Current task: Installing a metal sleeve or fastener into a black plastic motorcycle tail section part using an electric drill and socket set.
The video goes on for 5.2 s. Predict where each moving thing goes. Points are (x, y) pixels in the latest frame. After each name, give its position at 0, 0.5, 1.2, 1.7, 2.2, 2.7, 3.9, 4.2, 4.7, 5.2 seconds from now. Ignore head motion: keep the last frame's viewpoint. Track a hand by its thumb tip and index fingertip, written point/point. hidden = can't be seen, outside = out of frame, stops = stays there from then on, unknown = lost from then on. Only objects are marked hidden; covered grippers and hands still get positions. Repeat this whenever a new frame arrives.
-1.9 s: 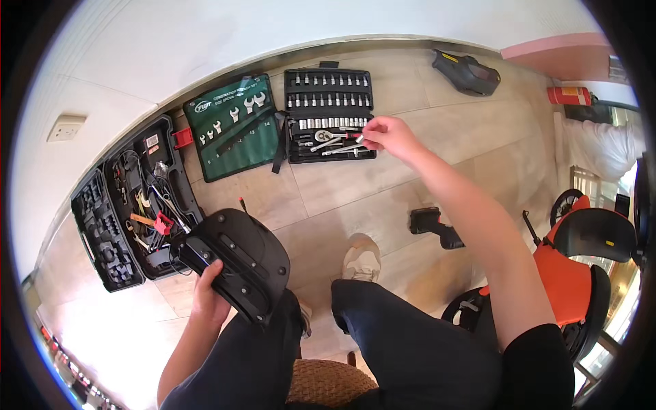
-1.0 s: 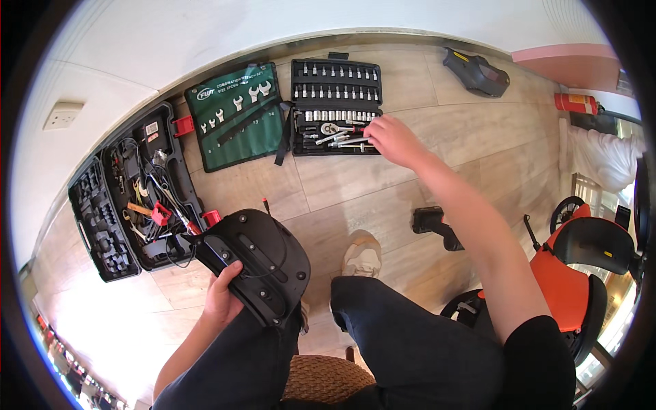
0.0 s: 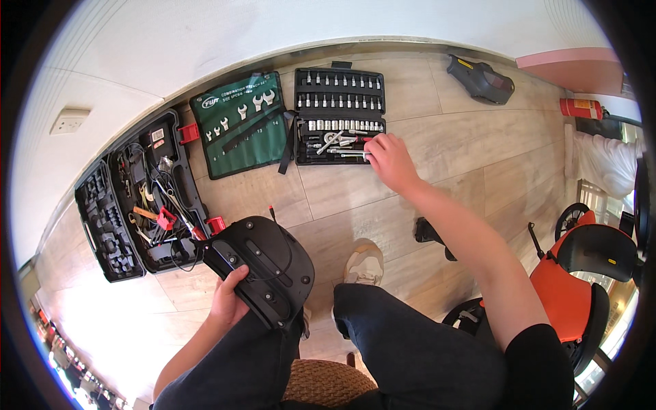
large chrome socket: (320, 125) (320, 125) (320, 125) (320, 125) (320, 125) (320, 125) (320, 125) (322, 125) (324, 128) (306, 178)
right hand: (370, 157)/(369, 152) (387, 125)/(383, 120) (384, 133)/(383, 125) (382, 130)/(382, 125) (325, 126)/(317, 118) (361, 110)/(357, 104) (323, 129)/(321, 120) (326, 133)/(327, 120) (325, 134)/(326, 121) (310, 181)/(311, 163)

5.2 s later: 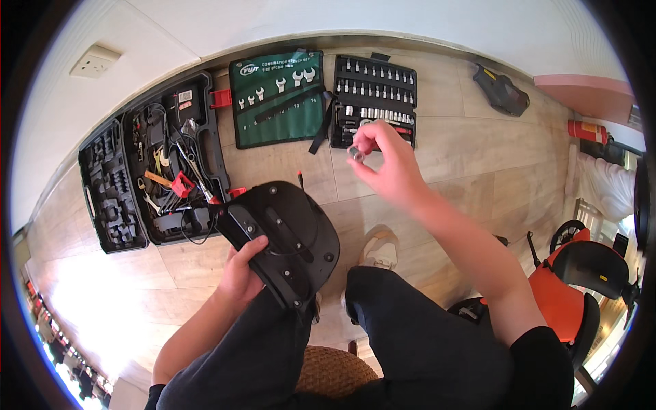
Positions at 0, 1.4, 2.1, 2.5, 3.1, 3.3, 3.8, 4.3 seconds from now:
black plastic tail section with red light: (282, 241) hidden (289, 254) stops
large chrome socket: (355, 153) (370, 218) (377, 104) (360, 108) stops
right hand: (353, 158)/(360, 140) (385, 205)/(356, 195) (380, 106)/(377, 97) (360, 107)/(361, 101) (362, 110)/(360, 105) (362, 108)/(360, 105) (386, 103)/(385, 98) (407, 118)/(402, 109)

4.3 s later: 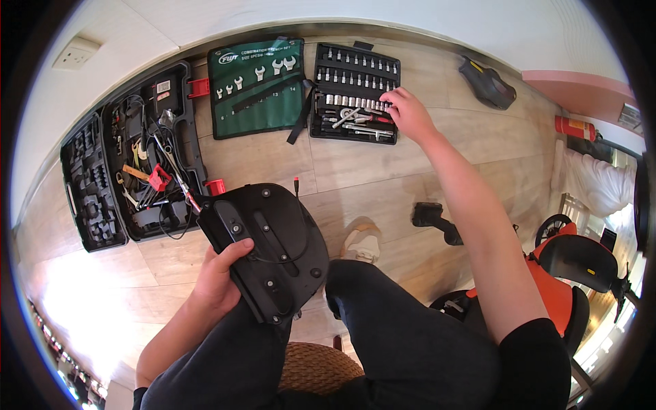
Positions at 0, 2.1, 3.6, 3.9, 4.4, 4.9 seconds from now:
black plastic tail section with red light: (265, 249) (263, 248) (273, 249) (281, 254) (271, 258) (270, 258)
medium chrome socket: (352, 101) (354, 104) (339, 208) (301, 226) (360, 99) (351, 104)
left hand: (249, 244)/(253, 225) (248, 242)/(252, 226) (254, 240)/(261, 215) (265, 241)/(267, 218) (257, 246)/(262, 231) unknown
right hand: (390, 109)/(384, 100) (356, 108)/(357, 100) (350, 202)/(330, 190) (317, 221)/(304, 209) (360, 96)/(357, 92) (353, 96)/(359, 93)

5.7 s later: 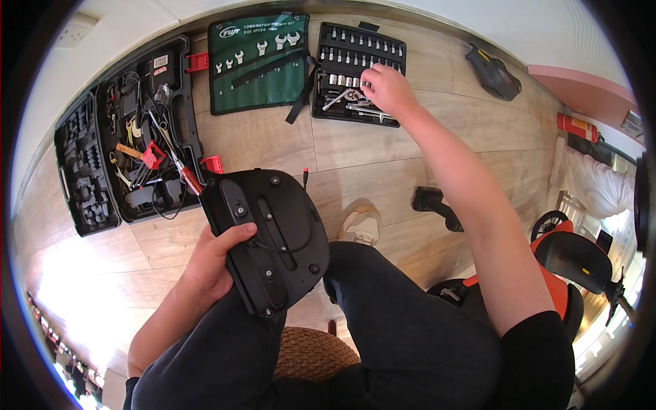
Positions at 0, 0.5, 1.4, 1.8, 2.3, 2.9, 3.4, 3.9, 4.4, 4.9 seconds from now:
black plastic tail section with red light: (266, 238) (267, 237) (267, 237) (268, 235) (277, 243) (287, 255) (288, 251) (289, 245) stops
small chrome socket: (365, 84) (361, 85) (362, 83) (319, 162) (278, 233) hidden hidden hidden hidden hidden
left hand: (252, 227)/(257, 211) (252, 226)/(257, 210) (251, 225)/(255, 209) (254, 223)/(260, 208) (258, 222)/(268, 209) (272, 218)/(284, 229) (280, 228)/(282, 219) (282, 222)/(280, 208) stops
right hand: (365, 85)/(366, 81) (369, 82)/(363, 78) (367, 86)/(364, 83) (352, 147)/(333, 141) (302, 218)/(291, 207) (308, 229)/(302, 226) (309, 234)/(306, 229) (311, 227)/(307, 223) (306, 230)/(307, 219) (302, 226)/(307, 219)

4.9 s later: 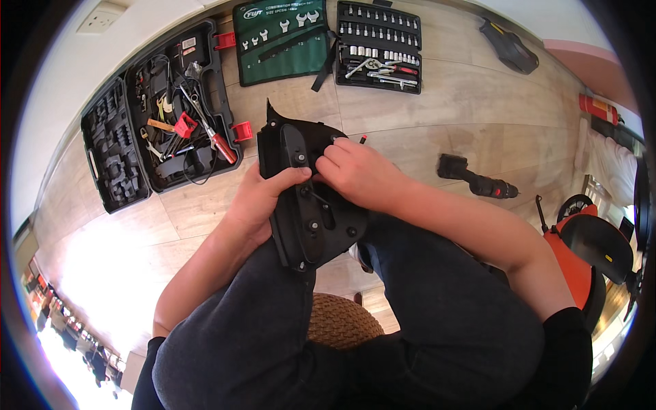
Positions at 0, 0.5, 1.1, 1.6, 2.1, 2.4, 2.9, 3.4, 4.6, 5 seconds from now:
black plastic tail section with red light: (311, 195) (347, 171) outside outside hidden (540, 279) (551, 265) (520, 368) outside outside
black cordless drill: (478, 179) (478, 179) (478, 179) (478, 179) (478, 179) (478, 179) (473, 173) (570, 258) outside outside
small chrome socket: hidden (367, 146) outside hidden hidden hidden hidden hidden hidden hidden
left hand: (307, 171)/(303, 158) (317, 159)/(324, 104) unknown
right hand: (327, 179)/(332, 172) (465, 126)/(512, 43) outside/(520, 409) outside/(530, 405) (567, 354)/(560, 309) (447, 192)/(457, 190) (449, 149)/(459, 158) (545, 235)/(546, 234) outside/(450, 409) outside

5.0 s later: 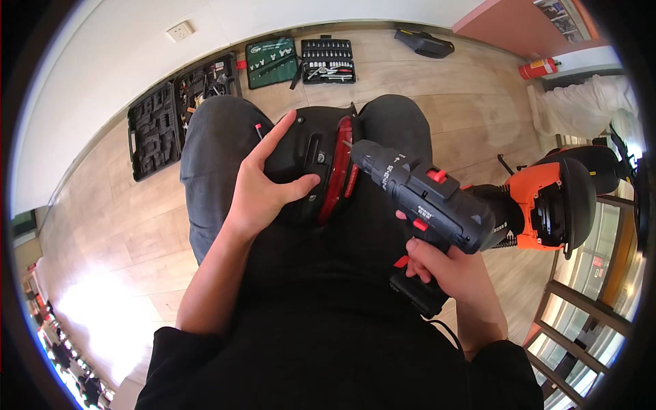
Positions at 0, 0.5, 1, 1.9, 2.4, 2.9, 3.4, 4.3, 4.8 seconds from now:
black cordless drill: (422, 210) (379, 218) (371, 221) (350, 228) (354, 229) (355, 229) (360, 229) (355, 232) (369, 232)
left hand: (316, 180)/(297, 115) (318, 177)/(276, 102) (319, 177)/(272, 102) (319, 178)/(278, 103) (321, 178)/(281, 107) (320, 177)/(282, 107) (319, 176)/(281, 108) (318, 176)/(282, 111) (320, 181)/(315, 152)
right hand: (410, 243)/(403, 214) (397, 251)/(395, 235) (395, 253)/(395, 236) (384, 259)/(386, 244) (385, 260)/(387, 242) (385, 259)/(389, 241) (385, 262)/(406, 209) (385, 253)/(396, 217) (387, 252)/(397, 215)

